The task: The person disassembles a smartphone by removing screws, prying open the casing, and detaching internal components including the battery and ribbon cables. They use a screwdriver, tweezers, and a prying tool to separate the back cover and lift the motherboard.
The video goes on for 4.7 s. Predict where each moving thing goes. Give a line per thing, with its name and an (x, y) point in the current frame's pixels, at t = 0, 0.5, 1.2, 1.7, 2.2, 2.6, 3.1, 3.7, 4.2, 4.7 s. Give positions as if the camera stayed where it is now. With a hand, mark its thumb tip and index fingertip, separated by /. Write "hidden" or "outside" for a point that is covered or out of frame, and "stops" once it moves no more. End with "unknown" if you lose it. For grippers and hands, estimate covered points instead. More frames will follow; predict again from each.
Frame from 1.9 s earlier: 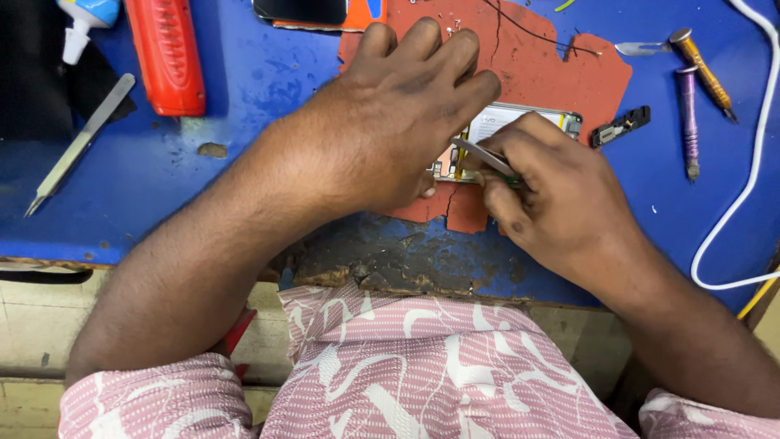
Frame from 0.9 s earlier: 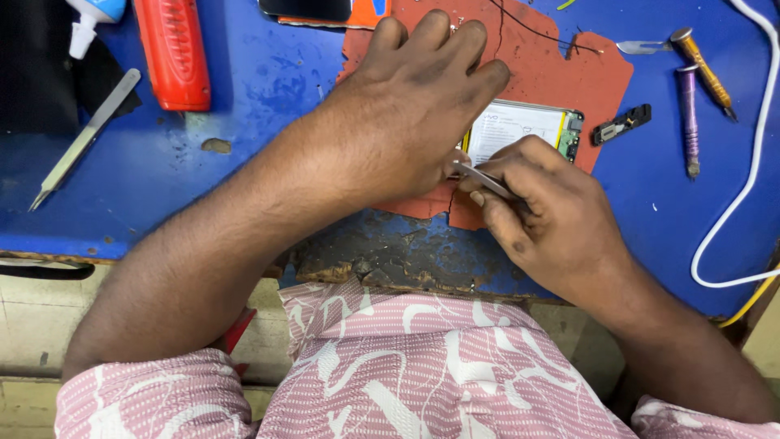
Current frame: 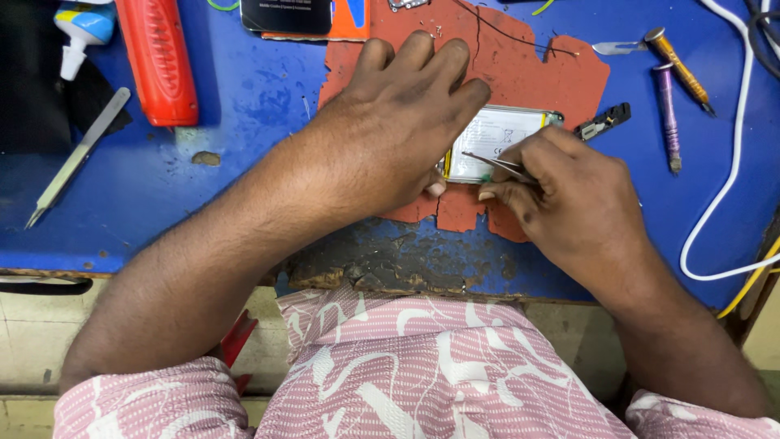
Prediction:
opened smartphone chassis: (466, 144) (469, 145) (471, 148) (473, 160) (478, 162) (476, 161) (479, 157) (496, 157) (480, 161) (490, 159)
white phone battery with green tab: (494, 143) (488, 145) (492, 147) (526, 136) (533, 126) (532, 130) (583, 64) outside outside outside
steel tweezers: (509, 168) (484, 174) (479, 176) (541, 133) (562, 123) (569, 128) outside (659, 19) (695, 151) (671, 243)
left hand: (433, 184)/(472, 97) (437, 164)/(475, 101) (437, 173)/(483, 97) (433, 181)/(482, 101) (440, 200)/(480, 94) (437, 199)/(465, 107) (439, 199)/(470, 102) (429, 198)/(462, 94) (407, 52)/(435, 48) (420, 151)/(426, 108)
right hand: (496, 190)/(513, 167) (505, 179)/(507, 165) (505, 177)/(509, 158) (537, 132)/(558, 126) (537, 129)/(546, 86) (551, 131)/(568, 112) outside (663, 20)/outside (645, 130)/(642, 126) (686, 245)/(619, 218)

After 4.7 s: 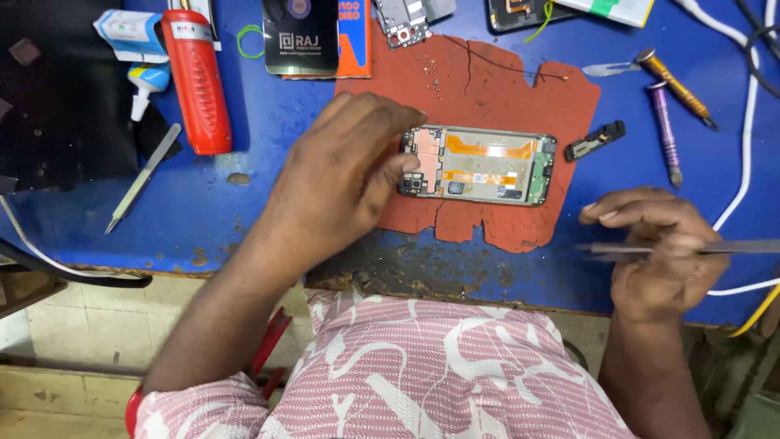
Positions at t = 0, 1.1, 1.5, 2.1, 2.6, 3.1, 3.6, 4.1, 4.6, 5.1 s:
opened smartphone chassis: (475, 166) (484, 183) (473, 185) (479, 188) (479, 188) (480, 188) (489, 188) (489, 182) (478, 183) (488, 183)
steel tweezers: (676, 249) (590, 151) (534, 125) (530, 115) (535, 125) (526, 108) (541, 115) (662, 121) (475, 212) (567, 219)
left hand: (411, 160)/(413, 119) (446, 217)/(458, 122) (451, 223)/(455, 122) (453, 223)/(459, 120) (456, 228)/(462, 123) (454, 224)/(462, 121) (448, 230)/(467, 195) (446, 223)/(473, 185) (446, 215)/(462, 123) (443, 212)/(457, 126)
right hand: (688, 250)/(625, 223) (549, 172)/(560, 163) (506, 163)/(521, 144) (505, 153)/(517, 136) (503, 163)/(524, 145) (497, 149)/(510, 126) (514, 157)/(521, 135) (589, 170)/(598, 153) (483, 208)/(473, 191) (576, 199)/(551, 193)

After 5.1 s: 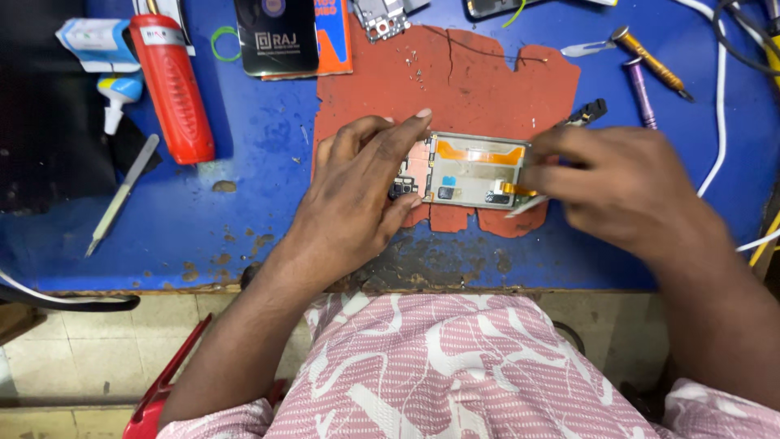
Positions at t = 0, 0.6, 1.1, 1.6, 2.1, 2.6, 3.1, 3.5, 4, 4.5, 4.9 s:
steel tweezers: (531, 204) (577, 209) (649, 171) (630, 202) stops
purple screwdriver: (641, 98) (641, 98) (641, 98) (656, 97) (683, 55) (592, 53) (650, 125) stops
gold screwdriver: (653, 63) (653, 63) (653, 63) (653, 63) (653, 63) (653, 63) (653, 63) (647, 46) (563, 93) (456, 130) (423, 136)
left hand: (419, 203)/(421, 114) (416, 201)/(418, 111) (398, 179)/(407, 112) (398, 185)/(416, 138) (395, 187)/(416, 152) (400, 191)/(408, 161) (394, 191)/(406, 162) (394, 187)/(405, 160) (401, 193)/(411, 164) stops
right hand: (554, 180)/(527, 175) (595, 183)/(580, 188) (625, 174)/(639, 167) (648, 127)/(661, 101) (670, 72)/(719, 39) (591, 86)/(630, 9) (689, 95)/(694, 82) (675, 75)/(690, 61) (591, 111)/(632, 79) (493, 129)/(503, 96) (446, 161)/(453, 119)

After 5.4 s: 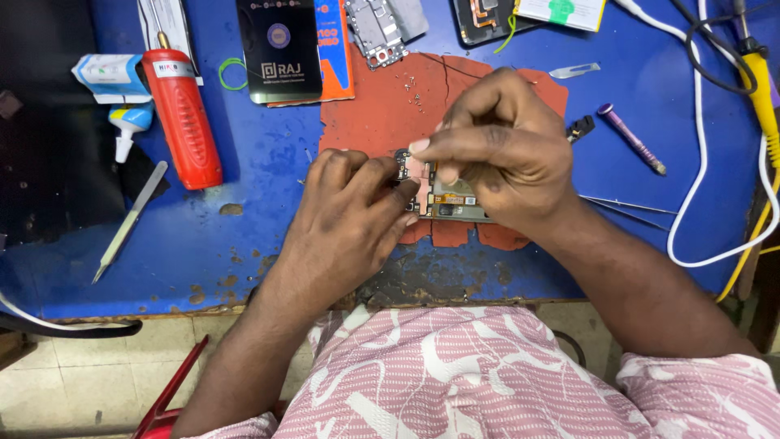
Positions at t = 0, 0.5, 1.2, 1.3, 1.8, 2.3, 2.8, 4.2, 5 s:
gold screwdriver: (434, 152) (429, 142) (421, 154) (418, 147) (411, 144) (411, 149) (426, 158) (465, 137) (496, 105)
left hand: (410, 222)/(412, 184) (367, 120)/(380, 104) (399, 140)/(400, 131) (401, 142)/(400, 135) (398, 141)/(398, 138) (403, 153)/(403, 147) (402, 157)/(405, 151) (423, 160)/(421, 138) (342, 78)/(348, 72)
right hand: (444, 150)/(423, 142) (474, 157)/(418, 135) (447, 141)/(427, 131) (450, 141)/(432, 129) (446, 136)/(430, 117) (440, 142)/(422, 125) (453, 148)/(422, 138) (488, 128)/(492, 101) (529, 101)/(491, 68)

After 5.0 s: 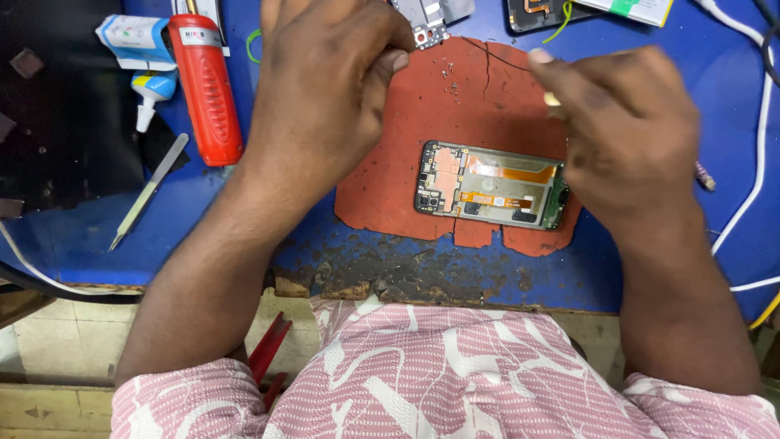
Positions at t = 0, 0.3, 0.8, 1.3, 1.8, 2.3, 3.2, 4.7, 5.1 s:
opened smartphone chassis: (492, 185) (492, 185) (483, 183) (476, 157) (454, 122) (467, 141) (470, 154) (445, 133) (451, 142)
gold screwdriver: (552, 100) (514, 103) (521, 100) stops
left hand: (390, 62)/(398, 56) (428, 145)/(434, 113) (418, 217)/(436, 136) (422, 183)/(450, 77) (410, 51)/(487, 29) (432, 73)/(502, 39) (467, 106)/(510, 66) (475, 118)/(483, 95) (481, 128)/(489, 83)
right hand: (581, 99)/(547, 61) (531, 106)/(518, 93) (504, 151)/(505, 118) (473, 208)/(487, 120) (495, 148)/(532, 115) (511, 124)/(516, 111) (519, 124)/(520, 121) (527, 126)/(528, 123) (591, 82)/(596, 85)

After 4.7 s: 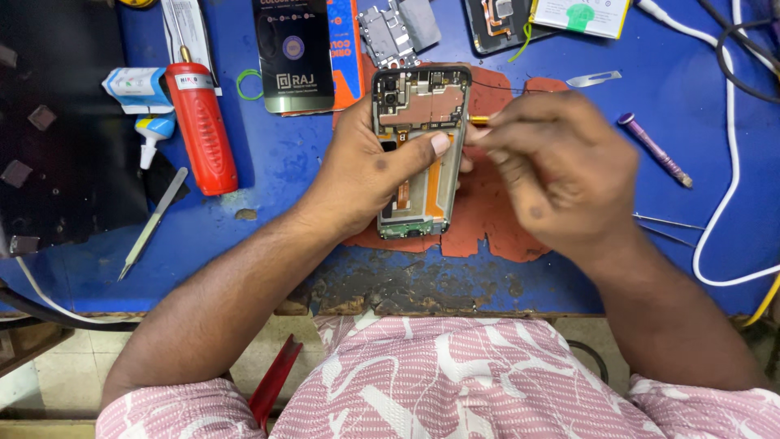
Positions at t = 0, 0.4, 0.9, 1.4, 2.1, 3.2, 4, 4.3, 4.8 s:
opened smartphone chassis: (420, 152) (426, 160) (429, 164) (437, 170) (436, 178) (439, 178) (434, 178) (435, 169) (436, 171)
left hand: (446, 138)/(453, 116) (451, 147)/(458, 104) (449, 157)/(460, 93) (465, 159)/(472, 128) (466, 177)/(467, 118) (467, 176)/(468, 107) (463, 172)/(468, 107) (459, 154)/(463, 121) (457, 161)/(466, 126)
right hand: (493, 142)/(491, 139) (548, 98)/(550, 101) (529, 104)/(530, 106) (499, 125)/(510, 116) (468, 167)/(472, 101) (452, 160)/(484, 96) (469, 161)/(509, 98) (626, 93)/(637, 75) (714, 67)/(694, 60)

